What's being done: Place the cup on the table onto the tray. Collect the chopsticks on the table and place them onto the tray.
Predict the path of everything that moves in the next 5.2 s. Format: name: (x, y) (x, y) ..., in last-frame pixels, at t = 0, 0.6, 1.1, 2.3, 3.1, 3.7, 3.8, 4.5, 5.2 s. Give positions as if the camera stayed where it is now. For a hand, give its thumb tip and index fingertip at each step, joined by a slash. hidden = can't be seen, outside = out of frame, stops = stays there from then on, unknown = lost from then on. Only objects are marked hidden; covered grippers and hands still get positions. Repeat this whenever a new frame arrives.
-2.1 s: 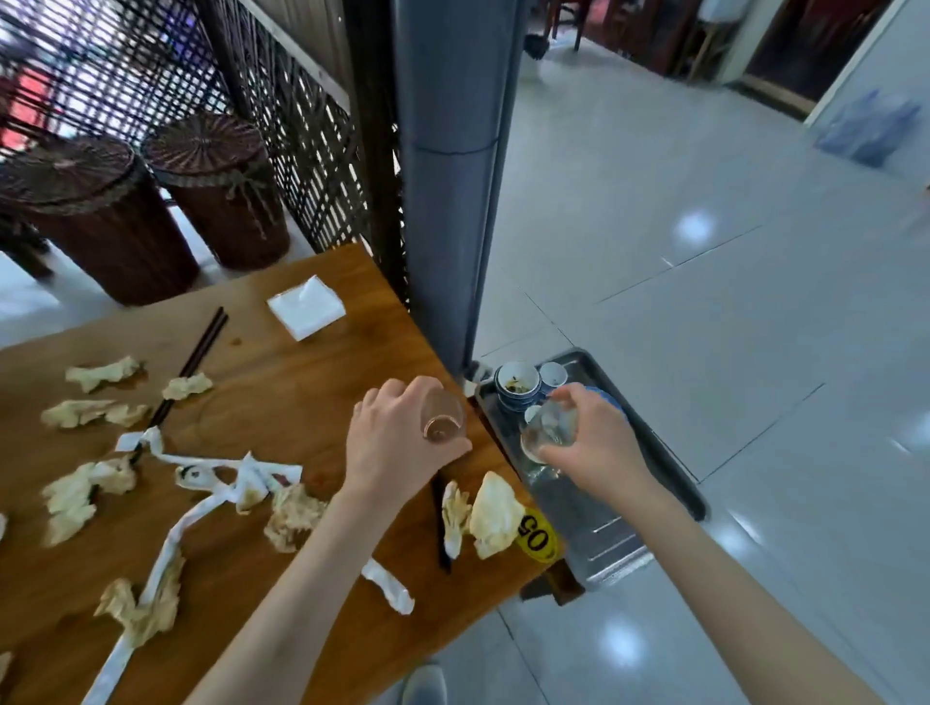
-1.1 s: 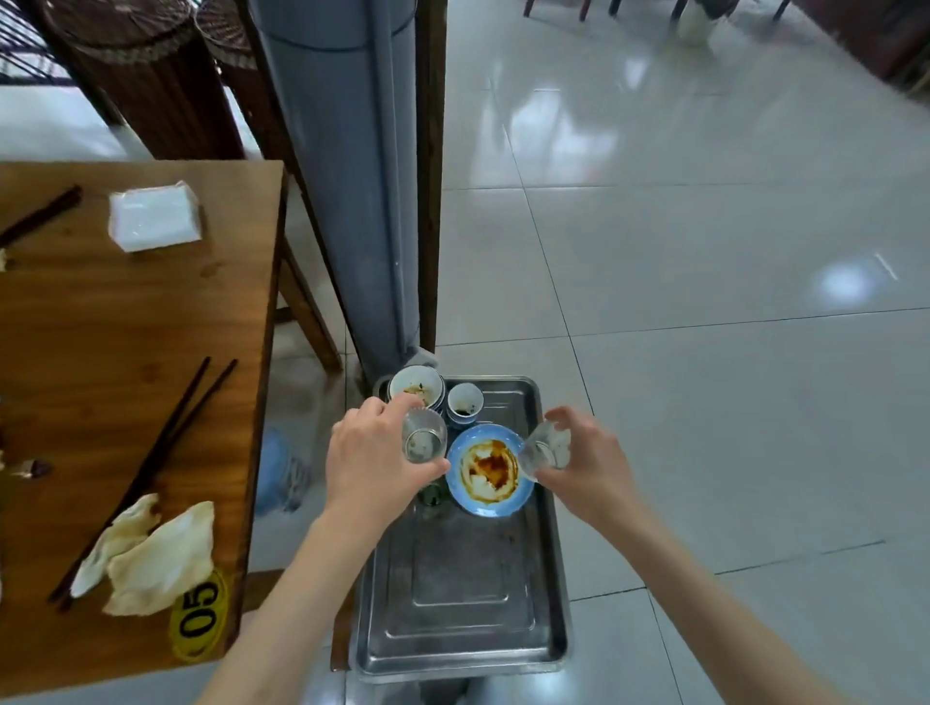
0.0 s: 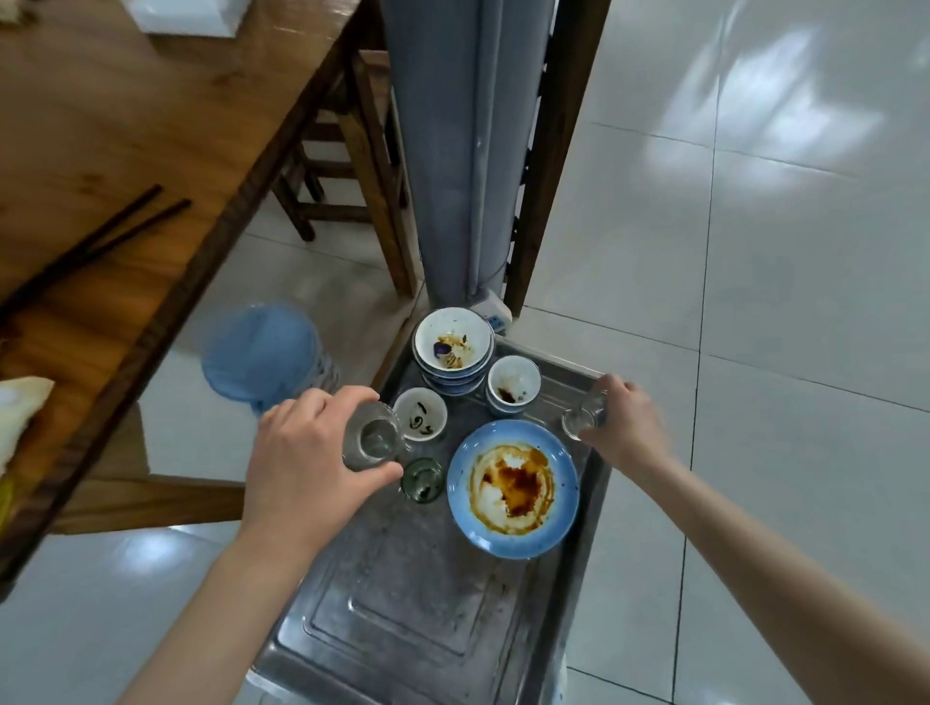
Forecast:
clear glass cup: (372, 436) (402, 420) (448, 402) (570, 382) (565, 375) (564, 387) stops
left hand: (402, 475)/(371, 405) (428, 458)/(399, 388) (477, 437)/(449, 369) (573, 401)/(582, 350) (561, 382)/(578, 346) (563, 409)/(582, 349) (562, 411)/(581, 331) (490, 477)/(488, 311) outside
right hand: (572, 425)/(591, 389) (575, 430)/(588, 391) (567, 442)/(587, 376) (698, 418)/(739, 332) (702, 434)/(741, 353) (706, 433)/(744, 352) (702, 431)/(740, 348) (604, 514)/(679, 387) outside

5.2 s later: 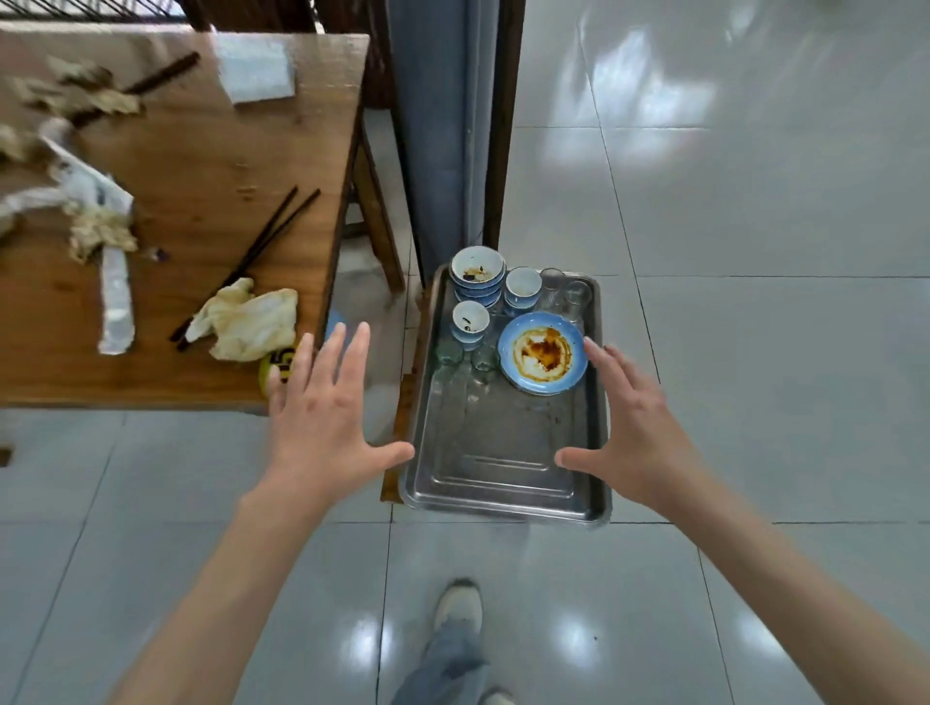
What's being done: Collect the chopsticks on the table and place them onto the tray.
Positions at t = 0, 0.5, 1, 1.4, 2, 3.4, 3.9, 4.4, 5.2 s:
left hand: (416, 442)/(361, 316) (84, 557)/outside outside outside outside outside outside outside outside
right hand: (548, 456)/(583, 334) (276, 558)/(317, 333) outside outside outside outside outside outside outside

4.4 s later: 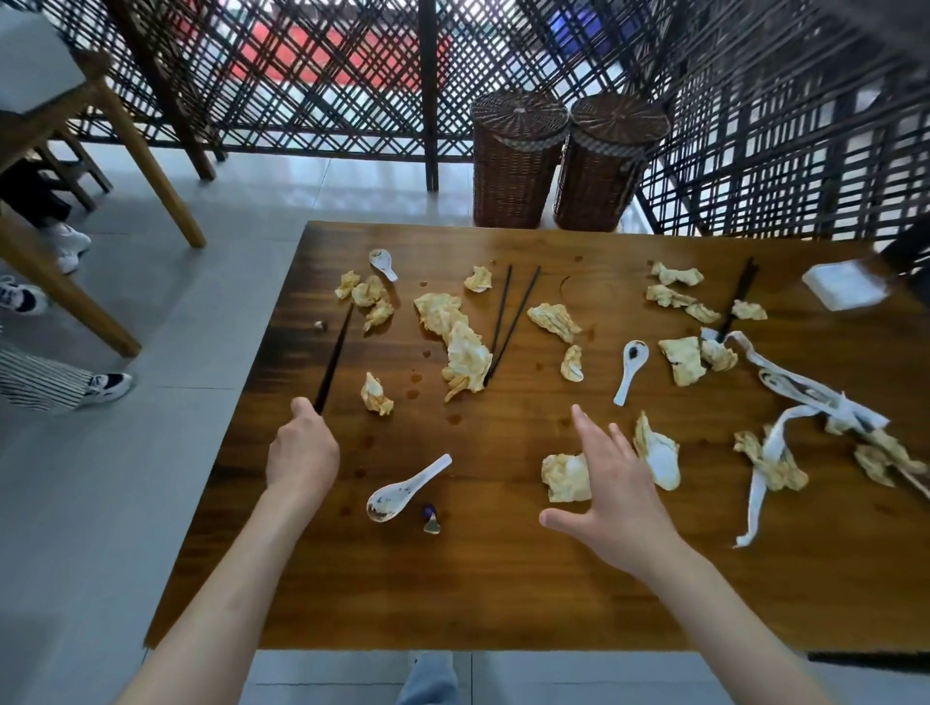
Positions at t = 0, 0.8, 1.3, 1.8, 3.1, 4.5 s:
pair of black chopsticks: (321, 398) (477, 319) (561, 325) (583, 336) (634, 357) (675, 358)
pair of black chopsticks: (507, 324) (507, 324) (507, 324) (507, 324) (505, 330) (564, 346)
left hand: (315, 420)/(308, 410) (469, 323)/(475, 321) (554, 333)/(565, 330) (581, 343)/(591, 345) (498, 345)/(488, 343) (548, 360)/(560, 356)
right hand: (531, 507)/(575, 397) (600, 354)/(626, 305) (617, 298)/(612, 290) (610, 281)/(612, 281) (652, 295)/(650, 299) (682, 286)/(680, 286)

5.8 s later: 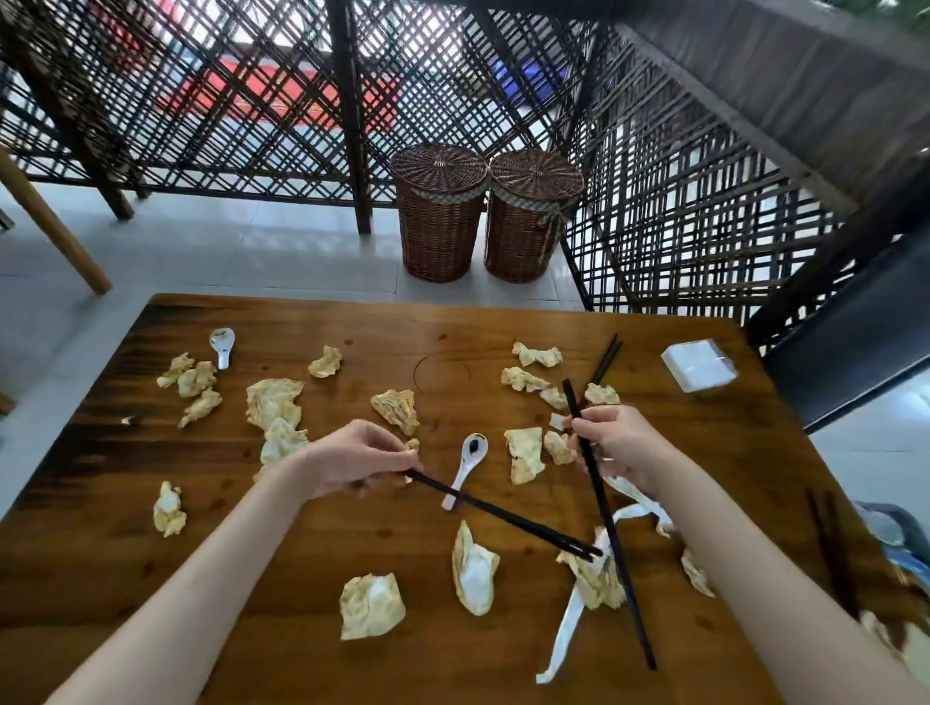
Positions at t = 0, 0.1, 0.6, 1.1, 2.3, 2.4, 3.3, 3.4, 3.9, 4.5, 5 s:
pair of black chopsticks: (610, 526) (626, 527) (750, 528) (775, 515) (772, 494) (766, 487) (788, 510) (786, 513) (779, 514) (797, 481) (799, 481)
pair of black chopsticks: (494, 510) (529, 497) (684, 496) (693, 479) (676, 457) (677, 454) (734, 442) (734, 444) (762, 460) (790, 438) (790, 435)
left hand: (421, 459)/(421, 475) (457, 446)/(452, 460) (609, 443)/(597, 452) (602, 408)/(617, 444) (561, 399)/(573, 398) (565, 398)/(577, 397) (527, 422)/(556, 431) (522, 425)/(554, 435) (565, 454)/(569, 454) (575, 418)/(560, 419) (568, 425)/(565, 423)
right hand: (573, 423)/(562, 428) (585, 428)/(573, 432) (678, 440)/(664, 442) (698, 434)/(688, 441) (678, 444)/(672, 453) (678, 449)/(671, 460) (685, 418)/(676, 438) (689, 423)/(675, 434) (726, 440)/(709, 441) (758, 440)/(756, 455) (758, 437)/(753, 450)

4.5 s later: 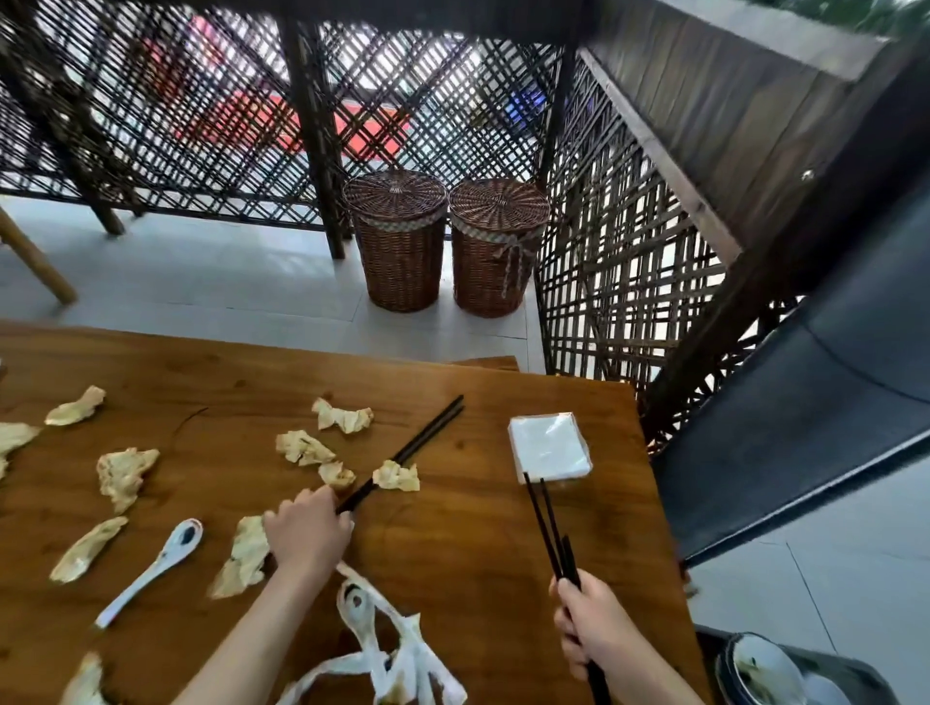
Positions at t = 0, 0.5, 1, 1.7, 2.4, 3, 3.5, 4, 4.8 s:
pair of black chopsticks: (590, 654) (592, 654) (594, 656) outside outside outside outside outside outside
pair of black chopsticks: (570, 589) (568, 584) (572, 580) (639, 634) outside outside outside outside outside
pair of black chopsticks: (397, 461) (394, 462) (360, 472) (354, 535) (403, 701) outside outside outside outside
left hand: (351, 505)/(336, 504) (337, 515)/(332, 511) (331, 509)/(324, 507) (293, 597)/(296, 595) outside outside outside (431, 644)/(437, 654) (643, 684)/(615, 669)
right hand: (558, 576)/(546, 599) (556, 571)/(542, 590) (555, 563)/(543, 581) (619, 593)/(604, 609) outside outside outside outside outside

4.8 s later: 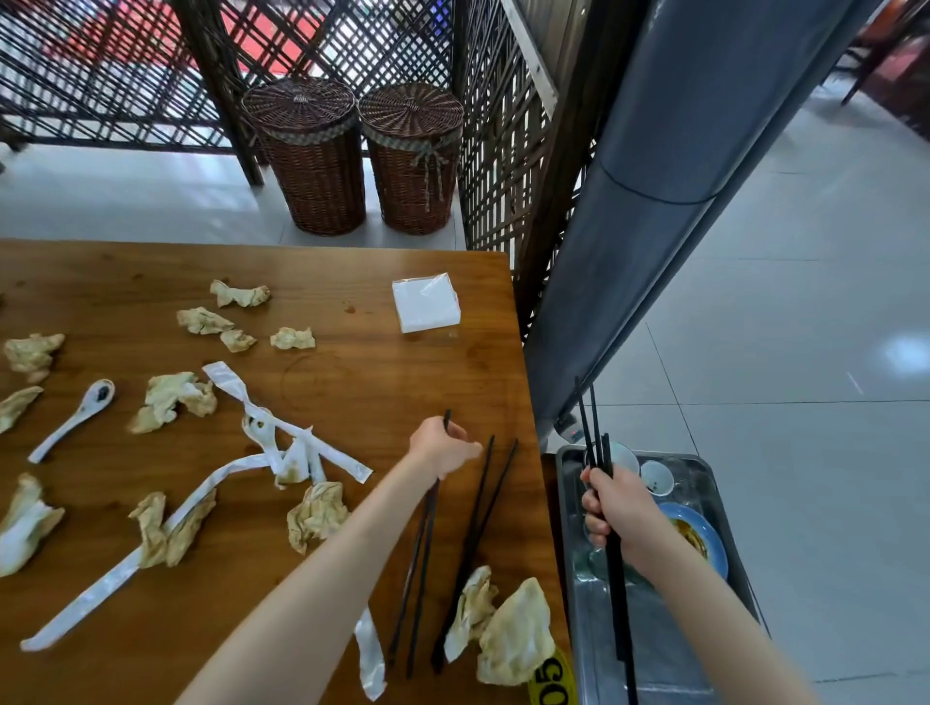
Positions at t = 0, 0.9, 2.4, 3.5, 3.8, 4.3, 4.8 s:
pair of black chopsticks: (618, 574) (622, 575) (578, 562) (581, 665) (582, 669) (604, 696) (575, 699)
pair of black chopsticks: (607, 516) (611, 520) (571, 495) (571, 575) (571, 587) (578, 635) (549, 634)
pair of black chopsticks: (424, 538) (463, 549) (416, 501) (432, 591) (419, 592) (451, 611) (502, 599)
pair of black chopsticks: (469, 549) (465, 553) (422, 496) (455, 585) (435, 583) (474, 567) (492, 592)
left hand: (479, 442)/(462, 439) (491, 466)/(480, 454) (398, 374)/(421, 409) (413, 411)/(443, 441) (387, 405)/(420, 433) (411, 421)/(460, 438) (412, 410)/(437, 390)
right hand: (590, 476)/(580, 483) (595, 485)/(582, 493) (550, 437)/(539, 463) (550, 505)/(519, 534) (545, 512)/(517, 542) (532, 565)/(507, 599) (502, 587)/(482, 611)

